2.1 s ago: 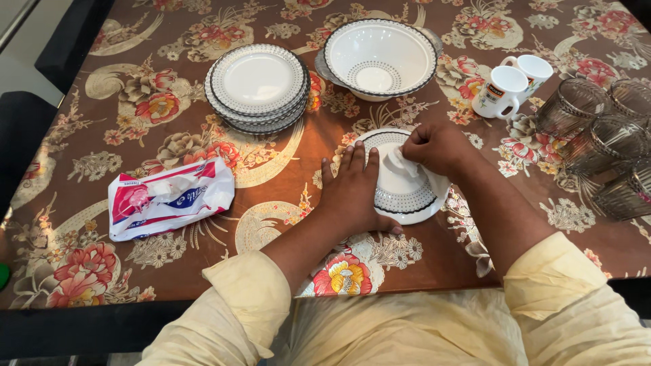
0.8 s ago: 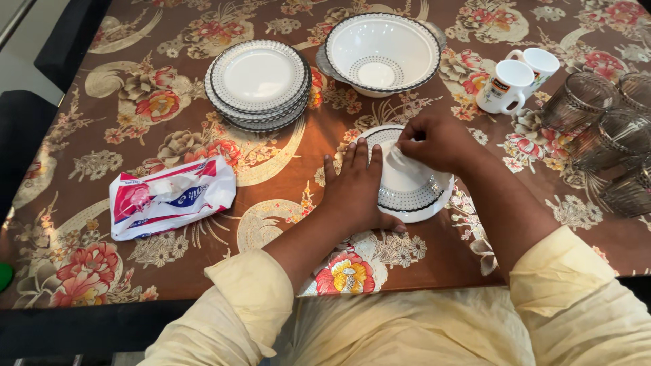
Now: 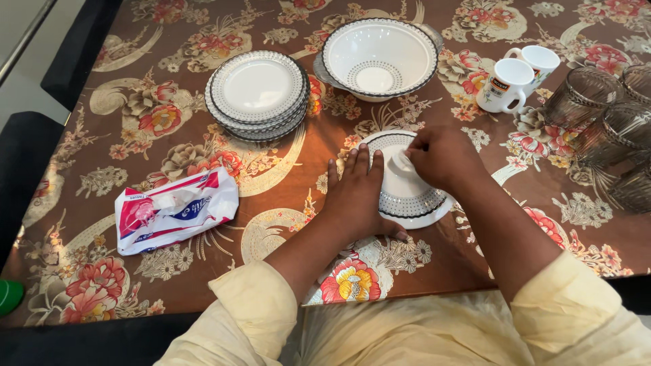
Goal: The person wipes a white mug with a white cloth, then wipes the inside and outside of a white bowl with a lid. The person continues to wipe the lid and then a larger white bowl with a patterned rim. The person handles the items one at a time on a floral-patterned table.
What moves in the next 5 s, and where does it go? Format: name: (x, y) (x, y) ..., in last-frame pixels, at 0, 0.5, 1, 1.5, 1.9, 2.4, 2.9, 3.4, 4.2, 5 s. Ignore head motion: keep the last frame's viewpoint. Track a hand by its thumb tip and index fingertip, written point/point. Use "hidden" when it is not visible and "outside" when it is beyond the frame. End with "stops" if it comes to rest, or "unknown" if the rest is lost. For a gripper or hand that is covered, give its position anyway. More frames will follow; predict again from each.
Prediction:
crumpled white wipe: (406, 161) (397, 163) (428, 170) (423, 165) (412, 166) (409, 160) (434, 161) (413, 160) (398, 148) (427, 151)
right hand: (409, 155)/(414, 152) (397, 155)/(395, 150) (423, 161)/(430, 163) (422, 176)/(429, 159) (400, 175)/(413, 156) (404, 174)/(411, 154) (448, 159)/(438, 148) (424, 167)/(413, 150) (406, 169)/(391, 148) (433, 158)/(433, 146)

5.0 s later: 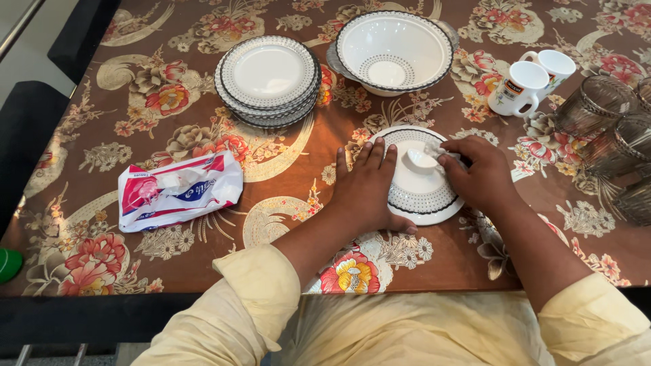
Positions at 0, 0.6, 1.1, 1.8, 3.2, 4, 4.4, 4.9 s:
white lid with knob and patterned rim: (416, 174) (419, 174) (418, 175) (417, 178) (398, 162) (395, 159) (402, 167) (400, 162)
crumpled white wipe: (438, 151) (418, 123) (380, 136) (454, 142) (404, 127) (443, 153) (429, 138) (417, 116)
left hand: (411, 238)/(389, 145) (412, 237)/(391, 146) (411, 236)/(389, 146) (414, 241)/(387, 149) (408, 193)/(384, 169) (407, 185)/(402, 136) (418, 214)/(403, 139) (416, 204)/(383, 125)
right hand: (444, 159)/(445, 147) (423, 129)/(422, 123) (388, 139)/(385, 132) (456, 149)/(460, 145) (407, 132)/(408, 121) (440, 162)/(444, 148) (434, 143)/(428, 135) (427, 121)/(421, 117)

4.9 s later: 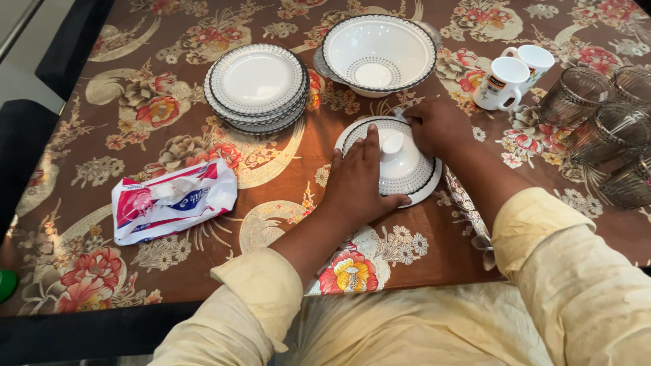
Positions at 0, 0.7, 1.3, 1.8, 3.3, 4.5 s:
white lid with knob and patterned rim: (389, 161) (386, 160) (380, 154) (373, 152) stops
crumpled white wipe: (403, 115) (399, 140) (396, 166) (392, 141) hidden hidden
left hand: (406, 201)/(370, 125) (406, 203)/(369, 132) (398, 188)/(364, 132) (386, 194)/(364, 135) (385, 196)/(362, 143) (378, 206)/(364, 138)
right hand: (412, 119)/(407, 115) (442, 164)/(443, 166) (406, 177)/(404, 167) (402, 149)/(398, 143) (392, 187)/(378, 171) (414, 157)/(397, 136)

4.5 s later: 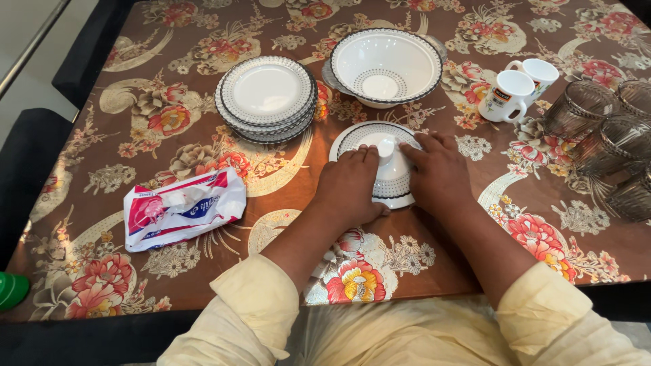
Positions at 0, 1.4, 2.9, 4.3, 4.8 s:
left hand: (385, 214)/(371, 148) (402, 214)/(400, 179) (383, 192)/(361, 161) (365, 184)/(361, 161) (370, 192)/(360, 163)
right hand: (419, 167)/(403, 146) (406, 158)/(399, 136) (410, 185)/(396, 169) (371, 183)/(371, 166) (382, 186)/(377, 165)

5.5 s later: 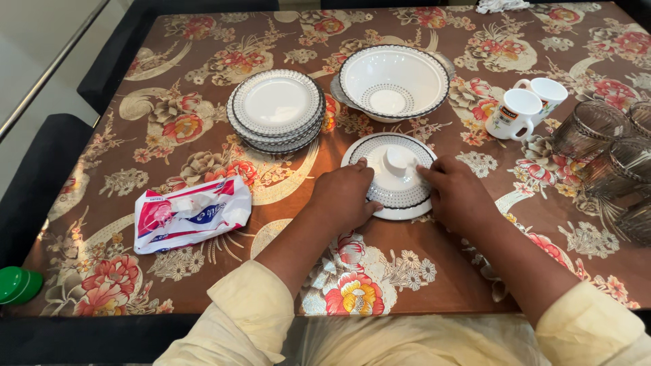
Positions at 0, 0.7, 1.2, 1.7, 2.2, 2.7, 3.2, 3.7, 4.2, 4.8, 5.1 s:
white lid with knob and patterned rim: (393, 174) (393, 170) (395, 170) (399, 168) (396, 164) (395, 165) (398, 176) (402, 176) (401, 178) (408, 180) (412, 184)
crumpled white wipe: (411, 172) (446, 160) (418, 178) (367, 176) (393, 211) (409, 170) (399, 170) (400, 173) (427, 175) (436, 176) (434, 181)
left hand: (378, 210)/(366, 181) (382, 210)/(370, 177) (383, 209)/(372, 178) (360, 181)/(370, 165) (367, 185)/(369, 168) (376, 200)/(370, 179) (417, 242)/(395, 202) (395, 213)/(394, 185) (387, 213)/(365, 160) (400, 221)/(366, 170) (416, 230)/(372, 175)
right hand: (435, 190)/(418, 170) (445, 178)/(447, 176) (420, 204)/(415, 184) (373, 211)/(369, 194) (409, 222)/(392, 211) (420, 185)/(414, 176) (410, 190)/(403, 178) (410, 194)/(400, 180) (433, 184)/(430, 170) (441, 184)/(441, 169) (435, 188)/(434, 177)

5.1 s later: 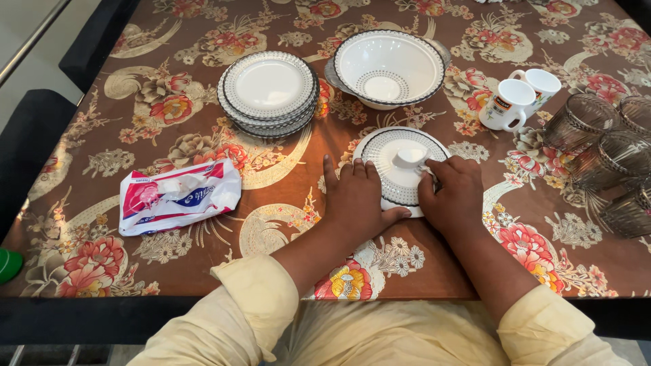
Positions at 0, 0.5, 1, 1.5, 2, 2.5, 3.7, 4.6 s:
crumpled white wipe: (426, 168) (412, 174) (438, 164) (430, 173) (425, 176) (413, 180) (449, 155) (410, 174)
large white bowl with patterned rim: (389, 68) (389, 68) (389, 68) (389, 68) (389, 68) (389, 68) (389, 68) (374, 61)
left hand: (407, 216)/(365, 160) (406, 217)/(363, 162) (408, 215)/(364, 161) (407, 216)/(364, 162) (407, 217)/(365, 162) (406, 215)/(366, 161) (370, 118)/(341, 110) (350, 90)/(341, 87)
right hand: (427, 175)/(427, 164) (413, 185)/(409, 172) (438, 169)/(441, 159) (426, 179)/(428, 164) (420, 185)/(423, 168) (414, 192)/(409, 170) (445, 165)/(449, 154) (414, 190)/(407, 167)

